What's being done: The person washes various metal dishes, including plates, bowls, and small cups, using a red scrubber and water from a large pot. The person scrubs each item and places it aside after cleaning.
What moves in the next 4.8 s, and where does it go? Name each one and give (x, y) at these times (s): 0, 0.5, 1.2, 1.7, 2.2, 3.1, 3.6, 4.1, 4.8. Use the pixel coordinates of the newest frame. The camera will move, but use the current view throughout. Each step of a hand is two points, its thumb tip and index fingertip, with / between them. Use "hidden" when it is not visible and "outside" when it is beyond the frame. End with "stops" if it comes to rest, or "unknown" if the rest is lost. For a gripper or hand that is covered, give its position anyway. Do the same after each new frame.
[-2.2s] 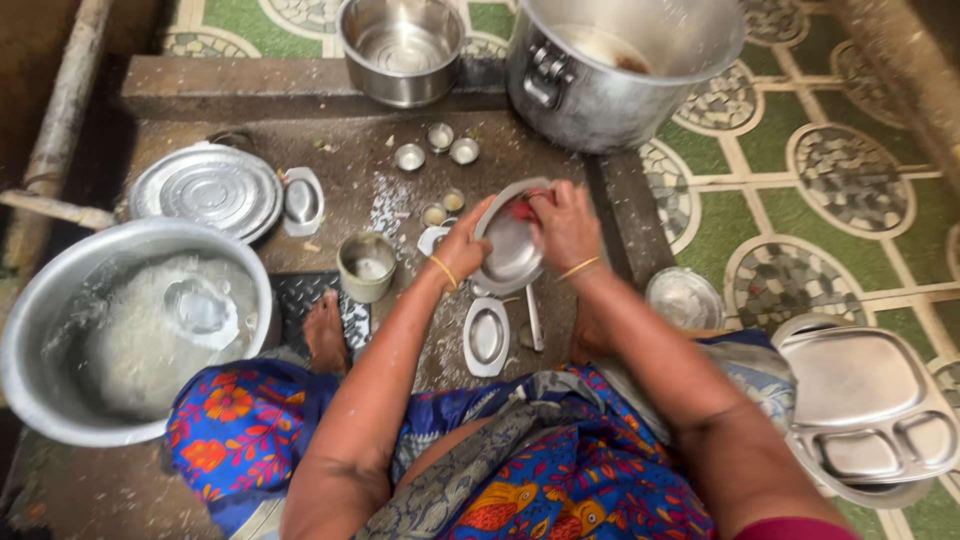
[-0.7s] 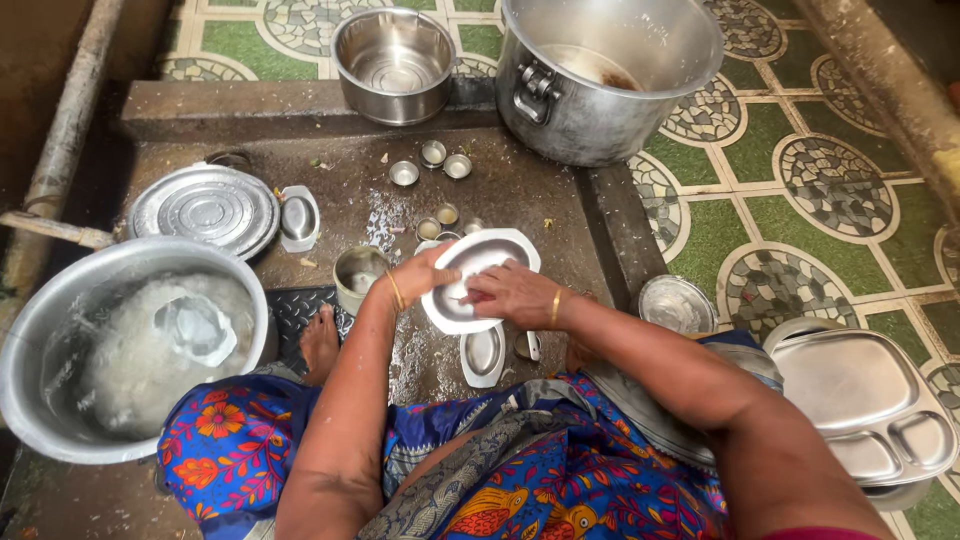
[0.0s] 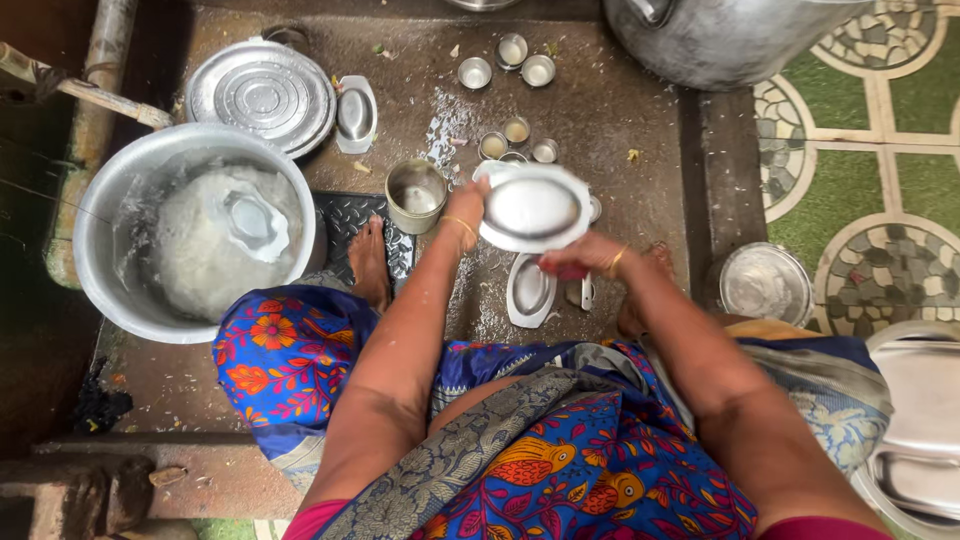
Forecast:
red scrubber: (562, 267) (564, 299) (561, 279) (566, 277) (561, 269) (516, 190) (549, 195) (554, 198) (537, 180)
wide oval steel dish: (531, 207) (436, 270) (445, 267) stops
oval steel dish: (482, 185) (482, 185) (482, 185) (477, 191) (489, 213) (520, 207) (521, 198) (528, 188) (528, 180)
left hand: (480, 176)/(490, 179) (485, 276)/(480, 271) (489, 222)/(485, 213) (502, 217)/(500, 196) (504, 208)/(498, 207) (489, 228)/(499, 185) (490, 222)/(494, 207) (486, 210)/(491, 183) (500, 194)/(512, 190)
right hand: (552, 252)/(546, 256) (542, 289)/(546, 296) (551, 269)/(555, 275) (555, 266)/(558, 270) (549, 256)/(553, 257) (519, 179)/(519, 175) (559, 168)/(549, 173) (563, 175)/(563, 173) (546, 183)/(553, 182)

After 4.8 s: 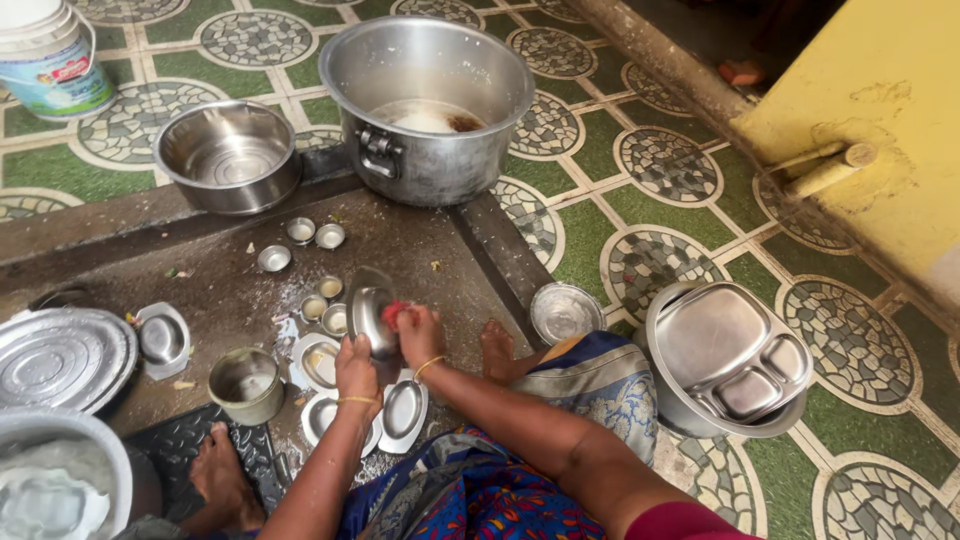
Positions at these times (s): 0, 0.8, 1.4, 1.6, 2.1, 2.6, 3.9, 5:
red scrubber: (394, 315) (394, 336) (393, 356) (401, 349) (416, 332) (429, 318) hidden (399, 318)
oval steel dish: (372, 318) (408, 318) (383, 297) (410, 313) (408, 305) (393, 304) (417, 350) (410, 342)
left hand: (363, 339)/(373, 331) (387, 333)/(401, 341) (359, 319)/(373, 316) (376, 323)/(399, 331) (367, 321)/(402, 330) (368, 325)/(385, 320) (400, 352)/(403, 330) (401, 347)/(384, 303)
right hand: (403, 315)/(409, 311) (395, 342)/(395, 334) (399, 355)/(397, 351) (391, 365)/(397, 356) (386, 339)/(386, 334) (426, 303)/(422, 299) (432, 302)/(426, 300) (394, 275)/(399, 264)

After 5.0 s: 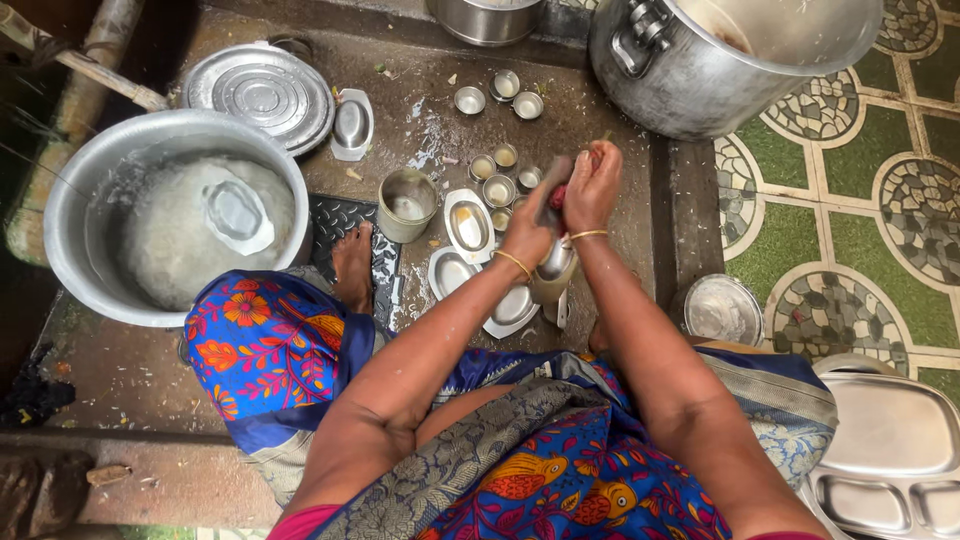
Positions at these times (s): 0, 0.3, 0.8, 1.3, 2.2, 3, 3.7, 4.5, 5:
red scrubber: (559, 197) (511, 192) (546, 206) (500, 216) hidden (529, 163) (486, 177) (484, 204) (511, 209)
oval steel dish: (554, 225) (517, 165) (523, 192) (501, 171) (526, 225) (522, 200) (479, 161) (469, 167) (478, 177)
left hand: (545, 225)/(553, 173) (501, 173)/(509, 157) (508, 167)/(514, 159) (487, 152)/(488, 152) (521, 182)/(527, 172) (519, 176)/(525, 149) (446, 139)/(472, 134) (435, 140)/(458, 138) (432, 124)/(463, 128)
right hand: (583, 150)/(592, 141) (510, 201)/(522, 165) (559, 241)/(546, 235) (490, 227)/(495, 209) (537, 147)/(547, 144) (533, 152)/(553, 136) (469, 219)/(473, 169) (483, 230)/(470, 199) (502, 230)/(498, 216)

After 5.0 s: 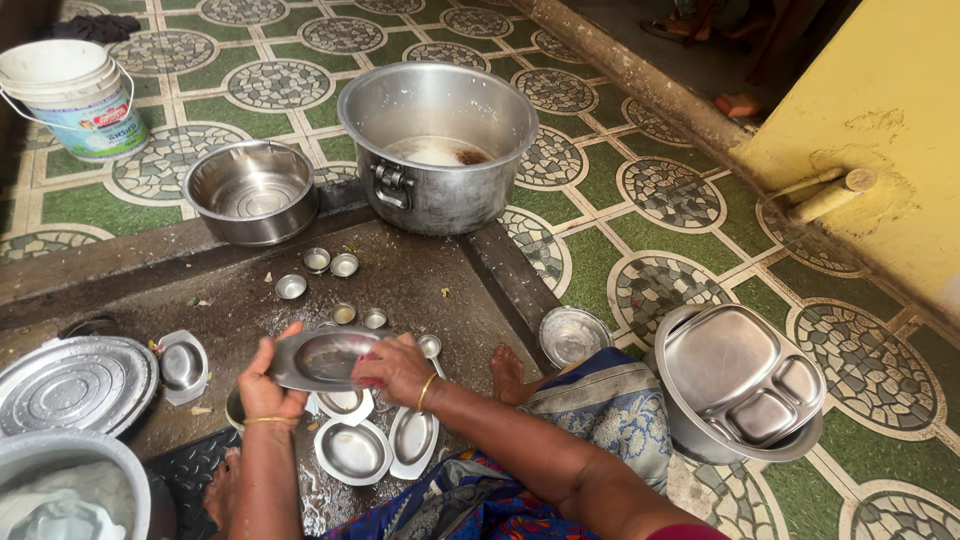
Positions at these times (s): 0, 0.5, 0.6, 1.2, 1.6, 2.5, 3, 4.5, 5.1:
red scrubber: (367, 369) (389, 344) (388, 345) (375, 369) (386, 367) (447, 313) (428, 388) (536, 296) (552, 281)
oval steel dish: (330, 357) (357, 360) (354, 362) (343, 389) (351, 386) (393, 344) (400, 331) (356, 472) (353, 471)
left hand: (265, 340)/(297, 327) (324, 380)/(335, 347) (328, 384)/(336, 356) (335, 389)/(317, 388) (326, 394)/(334, 367) (345, 338)/(349, 336) (375, 357)/(372, 344) (419, 487)/(407, 459) (374, 423)/(354, 397)
right hand: (370, 389)/(357, 382) (390, 353)/(389, 350) (387, 356)/(386, 352) (380, 384)/(373, 387) (392, 385)/(383, 376) (430, 317)/(432, 315) (417, 371)/(419, 380) (530, 281)/(524, 287) (563, 250)/(543, 269)

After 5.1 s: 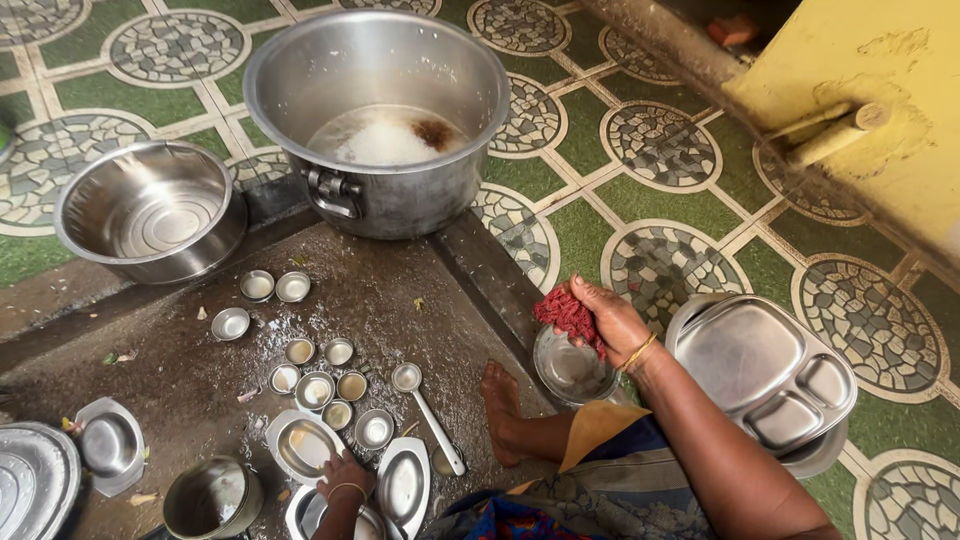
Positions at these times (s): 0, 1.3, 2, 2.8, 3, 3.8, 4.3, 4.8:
red scrubber: (567, 315) (630, 265) (570, 366) (497, 279) (383, 320) (257, 501) (255, 449) (223, 527)
oval steel dish with yellow residue: (306, 445) (305, 383) (236, 461) (270, 438) (251, 434) (298, 422) (267, 426) (275, 459)
left hand: (371, 469)/(342, 442) (280, 382)/(264, 390) (161, 459)/(174, 457) (232, 457)/(226, 445) (230, 459)/(221, 453) (288, 505)/(278, 414) (308, 468)/(274, 408) (190, 501)/(233, 453)
right hand: (577, 276)/(553, 299) (641, 264)/(630, 239) (566, 371)/(566, 359) (519, 284)/(482, 254) (409, 311)/(358, 282) (294, 509)/(260, 498) (251, 455)/(253, 426) outside/(214, 539)

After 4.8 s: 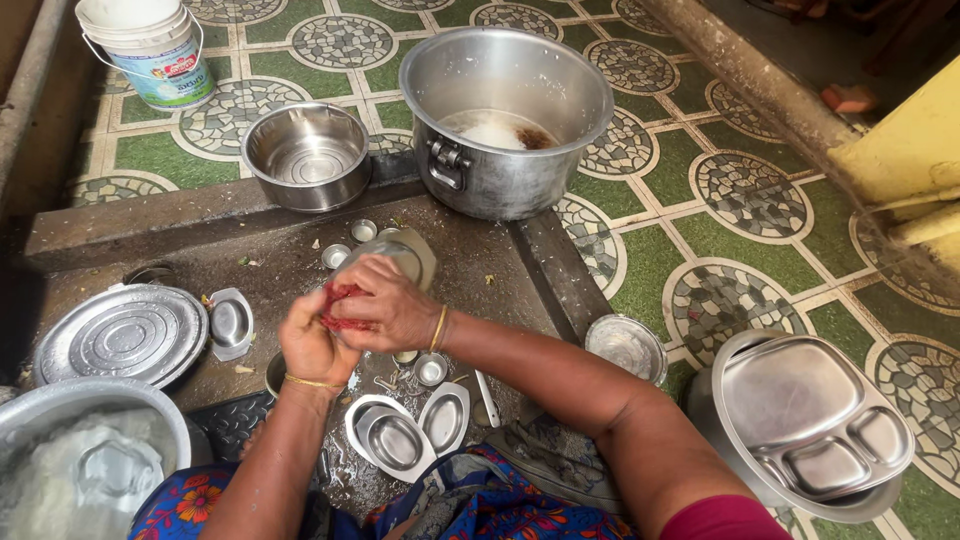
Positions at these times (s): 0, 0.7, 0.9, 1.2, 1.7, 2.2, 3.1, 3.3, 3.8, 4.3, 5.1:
red scrubber: (343, 306) (396, 235) (348, 297) (386, 291) (414, 249) (388, 260) (366, 301) (369, 305) (436, 262) (452, 231) (412, 255)
oval steel dish with yellow residue: (389, 267) (391, 281) (387, 267) (364, 259) (375, 261) (396, 297) (356, 268) (378, 277) (393, 291) (388, 262) (406, 282)
left hand: (323, 292)/(353, 274) (348, 283)/(379, 284) (312, 277)/(358, 271) (301, 273)/(327, 262) (346, 280)/(358, 265) (346, 283)/(392, 274) (310, 280)/(352, 277) (338, 275)/(381, 280) (338, 258)/(365, 282) (370, 298)/(360, 264) (387, 308)/(378, 256)
right hand: (344, 335)/(338, 310) (392, 244)/(390, 231) (357, 317)/(346, 295) (394, 304)/(387, 296) (409, 258)/(405, 243) (391, 267)/(390, 253) (376, 320)/(373, 306) (371, 320)/(365, 304) (433, 280)/(419, 250) (445, 235)/(435, 211) (412, 273)/(425, 255)

